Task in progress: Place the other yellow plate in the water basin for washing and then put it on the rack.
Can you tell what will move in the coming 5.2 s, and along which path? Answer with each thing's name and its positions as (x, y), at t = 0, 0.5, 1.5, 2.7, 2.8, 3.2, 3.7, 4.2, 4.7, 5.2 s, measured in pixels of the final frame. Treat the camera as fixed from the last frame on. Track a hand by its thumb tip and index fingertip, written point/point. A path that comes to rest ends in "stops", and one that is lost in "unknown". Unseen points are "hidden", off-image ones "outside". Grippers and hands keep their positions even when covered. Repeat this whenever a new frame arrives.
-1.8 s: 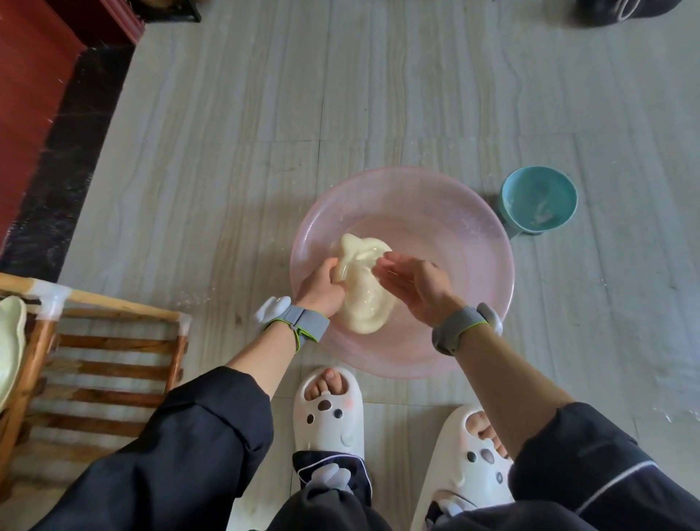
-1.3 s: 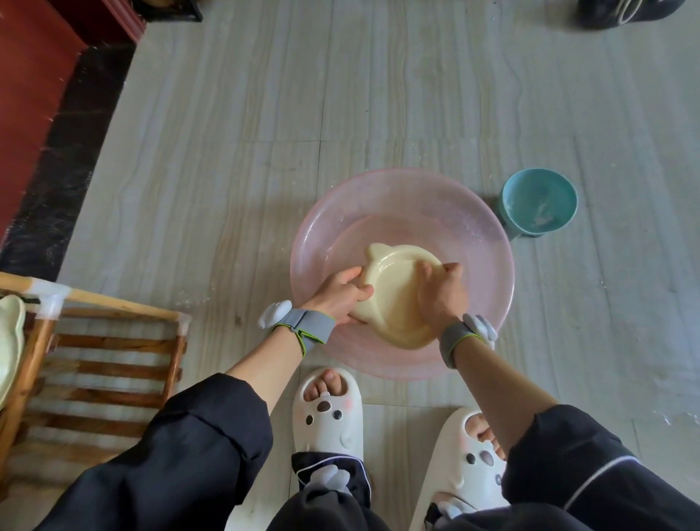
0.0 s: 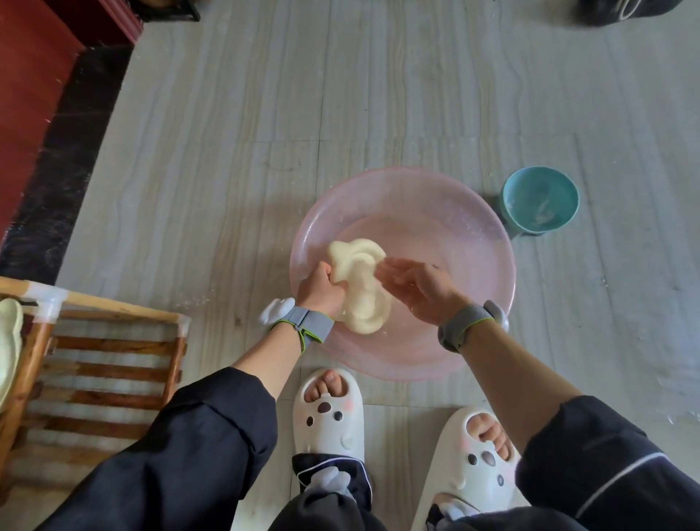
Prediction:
yellow cat-ear plate: (362, 287) (374, 290) (404, 304) (398, 287) (394, 281) (395, 240) (400, 248) (402, 214) (410, 229) (394, 251)
left hand: (345, 282)/(335, 278) (348, 288)/(343, 283) (375, 293)/(368, 303) (365, 277)/(353, 266) (361, 273)/(351, 262) (361, 241)/(353, 239) (372, 234)/(358, 227) (365, 253)/(357, 248) (373, 256)/(361, 251) (333, 271)/(346, 263)
right hand: (404, 290)/(389, 272) (427, 293)/(421, 295) (432, 276)/(445, 291) (431, 279)/(441, 285) (426, 266)/(436, 273) (430, 235)/(436, 237) (438, 235)/(444, 252) (424, 245)/(418, 258) (469, 234)/(441, 255) (430, 277)/(423, 268)

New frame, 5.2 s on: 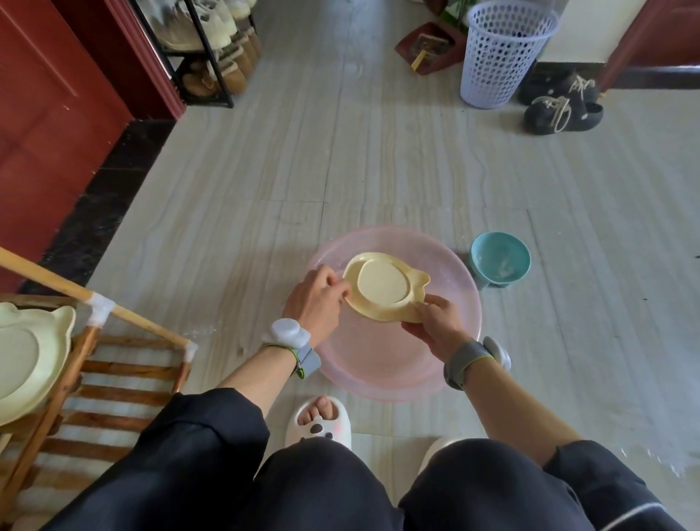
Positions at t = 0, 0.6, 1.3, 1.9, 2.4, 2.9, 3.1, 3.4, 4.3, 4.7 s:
yellow cat-ear plate: (384, 287) (359, 304) (354, 297) (353, 290) (383, 284) (380, 296) (380, 300) (383, 299) (441, 315) (413, 304)
left hand: (335, 300)/(345, 294) (343, 291)/(334, 302) (337, 295)/(328, 298) (334, 297)/(329, 293) (336, 292)/(354, 287) (328, 282)/(329, 257) (341, 294)/(343, 283) (344, 304)/(346, 295) (320, 356)/(316, 346) (353, 317)/(335, 345)
right hand: (412, 310)/(407, 303) (415, 327)/(419, 334) (406, 318)/(405, 316) (392, 315)/(387, 314) (425, 266)/(405, 287) (416, 298)/(414, 291) (414, 294)/(408, 284) (429, 277)/(418, 297) (487, 325)/(478, 332) (456, 301)/(449, 302)

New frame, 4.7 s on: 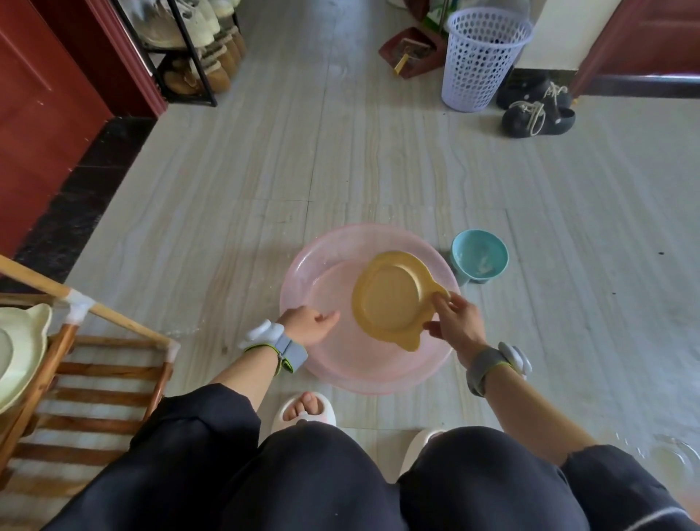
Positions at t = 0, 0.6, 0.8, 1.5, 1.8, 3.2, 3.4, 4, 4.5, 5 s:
yellow cat-ear plate: (395, 299) (368, 294) (383, 310) (428, 322) (380, 314) outside outside outside outside outside
left hand: (337, 312)/(320, 340) (337, 310)/(339, 301) (354, 315)/(349, 321) (325, 346)/(312, 355) (341, 311)/(333, 320) outside outside outside outside outside
right hand: (436, 295)/(429, 296) (411, 307)/(414, 303) (412, 310)/(412, 323) (453, 316)/(459, 329) (410, 306)/(408, 311) (26, 393)/(24, 405) outside outside outside outside

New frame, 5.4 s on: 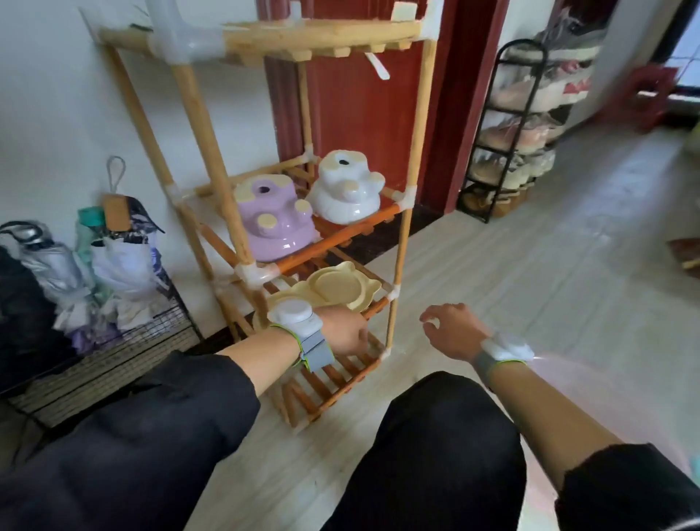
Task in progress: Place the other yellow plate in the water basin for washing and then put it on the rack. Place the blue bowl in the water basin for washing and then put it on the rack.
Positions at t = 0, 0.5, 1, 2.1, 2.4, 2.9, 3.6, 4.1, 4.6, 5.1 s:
blue bowl with handle: outside outside outside outside outside (572, 416) (586, 430) (584, 432) (558, 417) (554, 413)
left hand: (364, 343)/(351, 348) (545, 339)/(551, 328) (549, 390)/(555, 381) (506, 378)/(528, 351) (504, 391)/(514, 358) (570, 392)/(555, 397) (582, 405)/(575, 408) (584, 408)/(575, 411) (558, 398)/(543, 390) (554, 399)/(540, 386)
right hand: (428, 320)/(420, 319) (681, 382)/(665, 379) outside outside/(698, 481) outside/(681, 451) (574, 460)/(562, 469) (545, 480)/(554, 426) (553, 484)/(557, 430) (579, 496)/(589, 487) (546, 461)/(548, 459)

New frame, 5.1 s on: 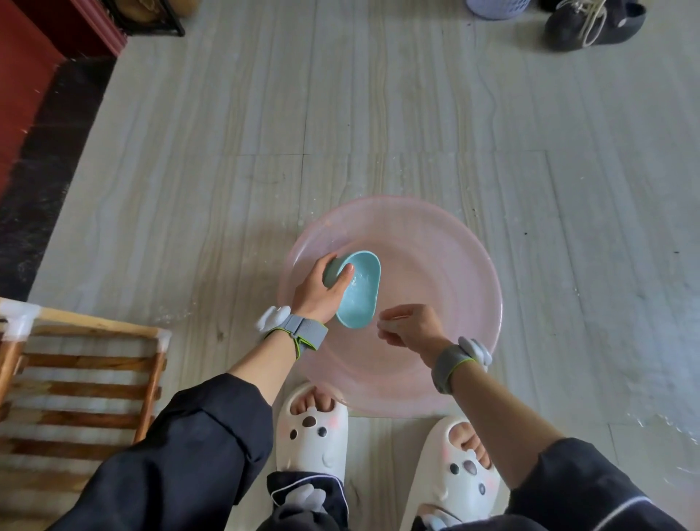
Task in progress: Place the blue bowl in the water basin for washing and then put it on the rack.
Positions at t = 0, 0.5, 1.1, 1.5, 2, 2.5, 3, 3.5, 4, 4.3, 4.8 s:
blue bowl with handle: (357, 288) (379, 296) (383, 291) (385, 301) (374, 307) (365, 288) (362, 291) (379, 287) (366, 292) (359, 309) (379, 292)
left hand: (352, 265)/(337, 253) (367, 265)/(366, 261) (377, 258)/(372, 255) (379, 262)/(375, 262) (367, 265)/(364, 268) (355, 306)/(349, 285) (351, 314)/(341, 275) (349, 314)/(361, 276) (342, 312)/(348, 276) (334, 311)/(347, 297) (356, 308)/(349, 283)
right hand: (379, 327)/(381, 322) (402, 290)/(401, 313) (391, 305)/(396, 312) (412, 290)/(409, 319) (399, 289)/(400, 309) (421, 303)/(416, 311) (399, 327)/(376, 306) (381, 349)/(361, 291) (380, 354)/(348, 320) (385, 314)/(403, 307) (376, 325)/(388, 313)

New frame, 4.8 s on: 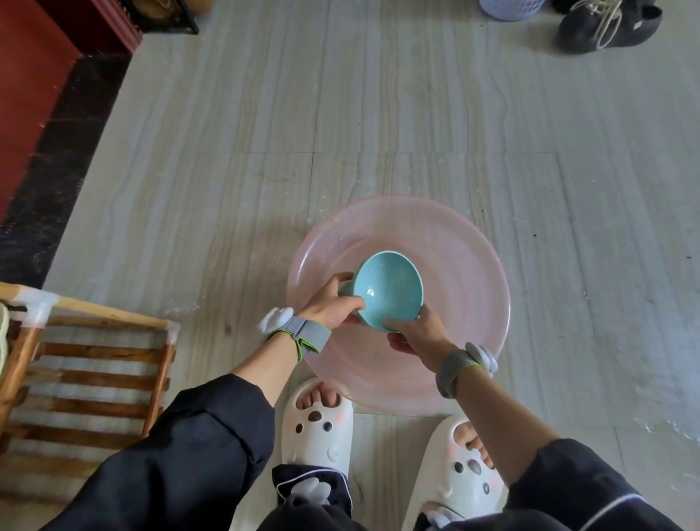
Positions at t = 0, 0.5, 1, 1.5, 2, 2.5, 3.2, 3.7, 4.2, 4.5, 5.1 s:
blue bowl with handle: (387, 290) (389, 295) (379, 285) (367, 301) (375, 299) (382, 296) (370, 307) (378, 297) (382, 297) (364, 292) (365, 284)
left hand: (364, 305)/(358, 280) (363, 312)/(370, 297) (370, 307)/(364, 300) (363, 302)/(348, 291) (352, 308)/(354, 287) (354, 308)/(361, 288) (340, 317)/(350, 305) (355, 321)/(346, 288) (361, 319)/(349, 285) (339, 310)/(340, 273) (342, 304)/(339, 259)
right hand: (384, 323)/(395, 311) (386, 316)/(412, 307) (395, 314)/(382, 318) (410, 311)/(402, 305) (404, 346)/(376, 298) (407, 344)/(390, 292) (402, 307)/(419, 312) (395, 326)/(393, 322) (395, 320)/(396, 311) (419, 298)/(426, 308) (419, 295)/(404, 286)

